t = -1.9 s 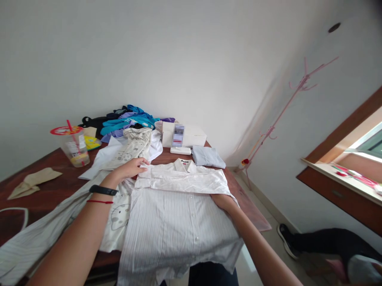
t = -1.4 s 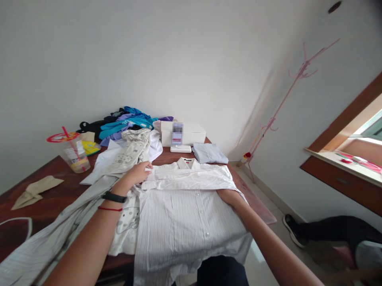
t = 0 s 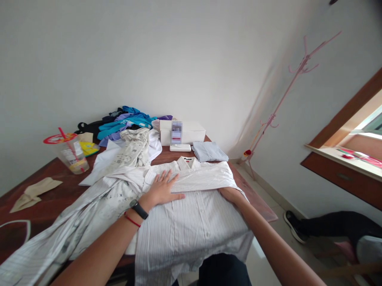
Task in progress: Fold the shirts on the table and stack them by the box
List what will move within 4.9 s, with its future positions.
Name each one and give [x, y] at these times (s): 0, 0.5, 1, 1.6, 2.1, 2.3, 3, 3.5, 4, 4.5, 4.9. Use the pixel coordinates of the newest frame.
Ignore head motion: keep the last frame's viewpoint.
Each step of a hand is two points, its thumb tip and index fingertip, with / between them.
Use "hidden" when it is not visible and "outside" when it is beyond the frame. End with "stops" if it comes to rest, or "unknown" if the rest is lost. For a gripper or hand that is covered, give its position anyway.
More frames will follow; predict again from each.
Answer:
left hand: [184, 196]/[178, 175] [178, 183]/[170, 172] [180, 185]/[170, 172] [179, 187]/[185, 179] [182, 187]/[176, 172] [182, 188]/[174, 171] [178, 181]/[174, 171] [180, 177]/[181, 178] stops
right hand: [215, 180]/[217, 169] [214, 180]/[215, 168] [212, 181]/[212, 172] [209, 182]/[206, 185] [215, 178]/[216, 169] [214, 178]/[216, 169] [211, 164]/[209, 161] [222, 160]/[219, 164] stops

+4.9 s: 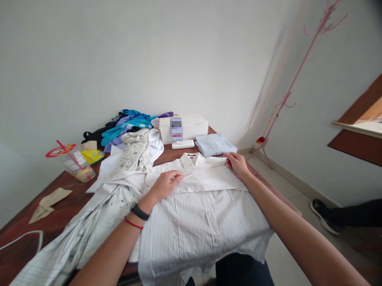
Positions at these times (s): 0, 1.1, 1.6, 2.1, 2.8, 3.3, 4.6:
left hand: [182, 176]/[185, 178] [182, 184]/[184, 176] [185, 186]/[177, 170] unknown
right hand: [226, 154]/[224, 157] [226, 157]/[223, 157] [227, 157]/[223, 157] [226, 157]/[223, 157] [226, 157]/[223, 157] [226, 158]/[223, 157] [228, 163]/[227, 161]

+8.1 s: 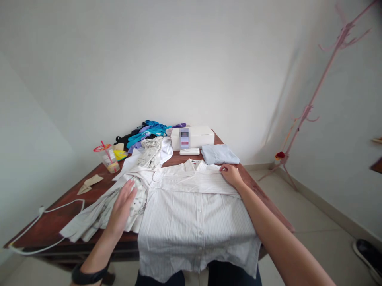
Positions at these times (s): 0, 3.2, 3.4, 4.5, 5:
right hand: [223, 172]/[220, 172] [222, 170]/[220, 171] [220, 169]/[219, 170] [227, 163]/[225, 157] [231, 162]/[229, 158]

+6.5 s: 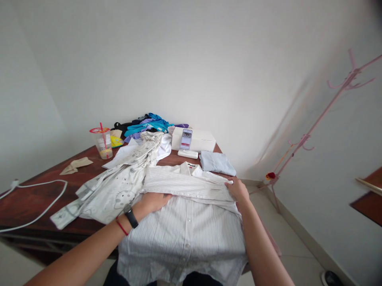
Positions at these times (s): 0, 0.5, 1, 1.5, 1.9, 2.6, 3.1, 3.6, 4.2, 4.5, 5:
left hand: [173, 192]/[173, 180] [177, 197]/[179, 198] [172, 190]/[175, 179] [168, 186]/[169, 174] [168, 186]/[169, 174] unknown
right hand: [227, 183]/[228, 180] [221, 178]/[220, 174] [215, 179]/[215, 183] [216, 176]/[217, 180] [218, 175]/[218, 178] [218, 175]/[218, 178] [217, 174]/[218, 177] [217, 174]/[218, 178] [217, 174]/[217, 178] [217, 175]/[218, 178] [217, 179]/[218, 183]

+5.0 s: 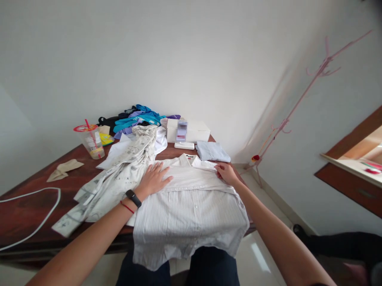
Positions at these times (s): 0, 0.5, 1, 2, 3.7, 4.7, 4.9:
white pinstriped button-up shirt: [189, 203] [189, 208] [183, 208] [177, 213] [172, 212] [177, 202] [177, 201]
left hand: [171, 178]/[169, 168] [171, 178]/[169, 168] [170, 171]/[175, 166] [177, 194]/[181, 178] unknown
right hand: [216, 167]/[216, 170] [225, 177]/[230, 180] [207, 168]/[206, 168] [205, 207]/[207, 200] [179, 240]/[174, 216] [192, 161]/[189, 160] [190, 166]/[189, 160]

